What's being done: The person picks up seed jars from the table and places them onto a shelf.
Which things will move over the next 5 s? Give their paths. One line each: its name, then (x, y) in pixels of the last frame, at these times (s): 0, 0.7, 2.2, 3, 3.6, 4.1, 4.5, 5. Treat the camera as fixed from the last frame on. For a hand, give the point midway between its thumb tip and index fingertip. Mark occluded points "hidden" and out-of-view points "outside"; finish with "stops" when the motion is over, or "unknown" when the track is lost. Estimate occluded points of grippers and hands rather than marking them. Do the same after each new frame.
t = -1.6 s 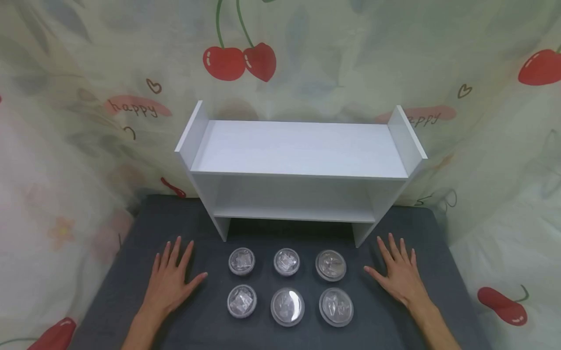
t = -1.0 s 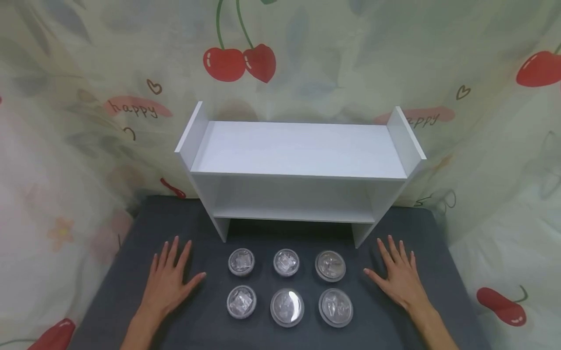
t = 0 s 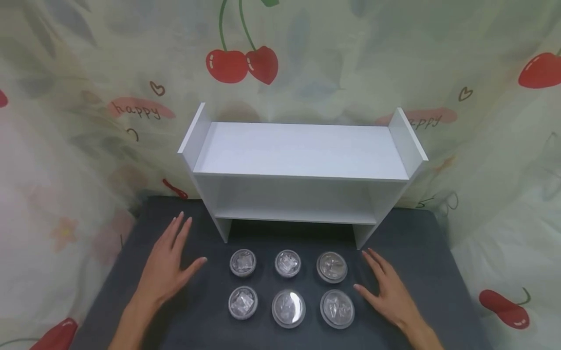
clear lidded seed jar: (337, 308) (337, 308) (337, 308) (337, 308) (336, 309) (336, 303) (335, 293) (332, 283)
left hand: (202, 237) (199, 216) (198, 175) (198, 158) (196, 147) (196, 140) stops
right hand: (356, 265) (343, 282) (332, 297) (330, 300) (329, 301) (331, 296) (331, 286) (326, 276)

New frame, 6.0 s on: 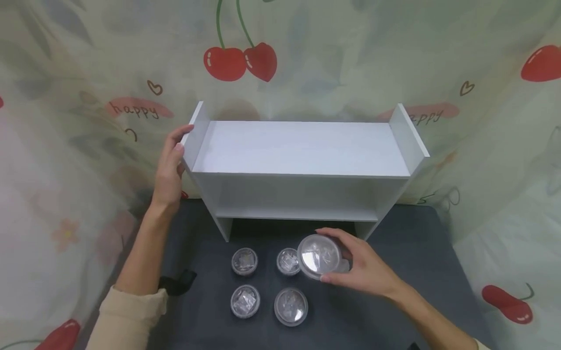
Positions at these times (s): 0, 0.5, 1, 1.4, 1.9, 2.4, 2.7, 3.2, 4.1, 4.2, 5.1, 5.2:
clear lidded seed jar: (319, 257) (309, 246) (297, 235) (288, 216) (279, 195) (265, 162) (258, 153) (250, 139) (236, 135) stops
right hand: (317, 251) (308, 241) (298, 229) (291, 211) (281, 187) (269, 156) (262, 145) (253, 131) (239, 126) (238, 126) (238, 121) (240, 119)

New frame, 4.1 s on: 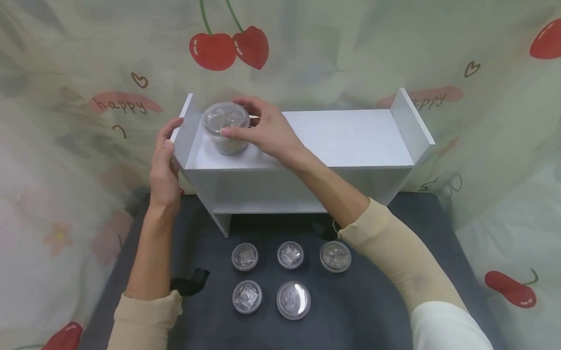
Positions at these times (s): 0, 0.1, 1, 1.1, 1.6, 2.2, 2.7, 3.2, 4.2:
right hand: (230, 119) (229, 119) (229, 113) (231, 111) (249, 110) (269, 120) (282, 137) (296, 153) (326, 185)

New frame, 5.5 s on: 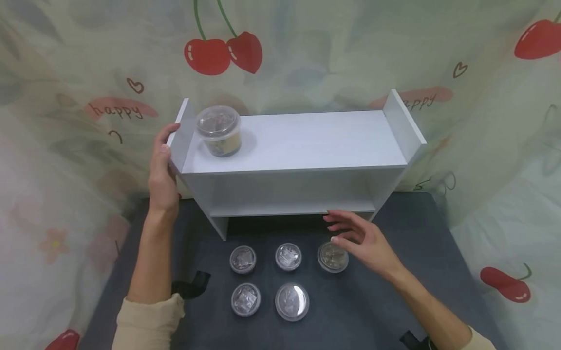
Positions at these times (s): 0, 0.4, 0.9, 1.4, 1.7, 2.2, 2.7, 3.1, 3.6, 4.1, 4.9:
right hand: (330, 224) (332, 232) (334, 240) (332, 245) (333, 247) (334, 248) (334, 250) (334, 251) (332, 252) (331, 253) (334, 249)

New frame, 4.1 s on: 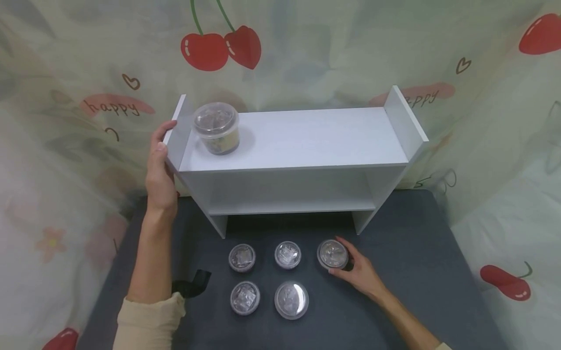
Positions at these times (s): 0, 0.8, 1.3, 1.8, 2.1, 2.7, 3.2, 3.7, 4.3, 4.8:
clear lidded seed jar: (333, 255) (335, 252) (335, 251) (332, 248) (332, 248) (336, 237) (334, 230) (335, 223) (329, 209) (328, 194)
right hand: (331, 251) (333, 247) (334, 246) (332, 244) (331, 243) (335, 234) (335, 226) (336, 218) (331, 205) (330, 190)

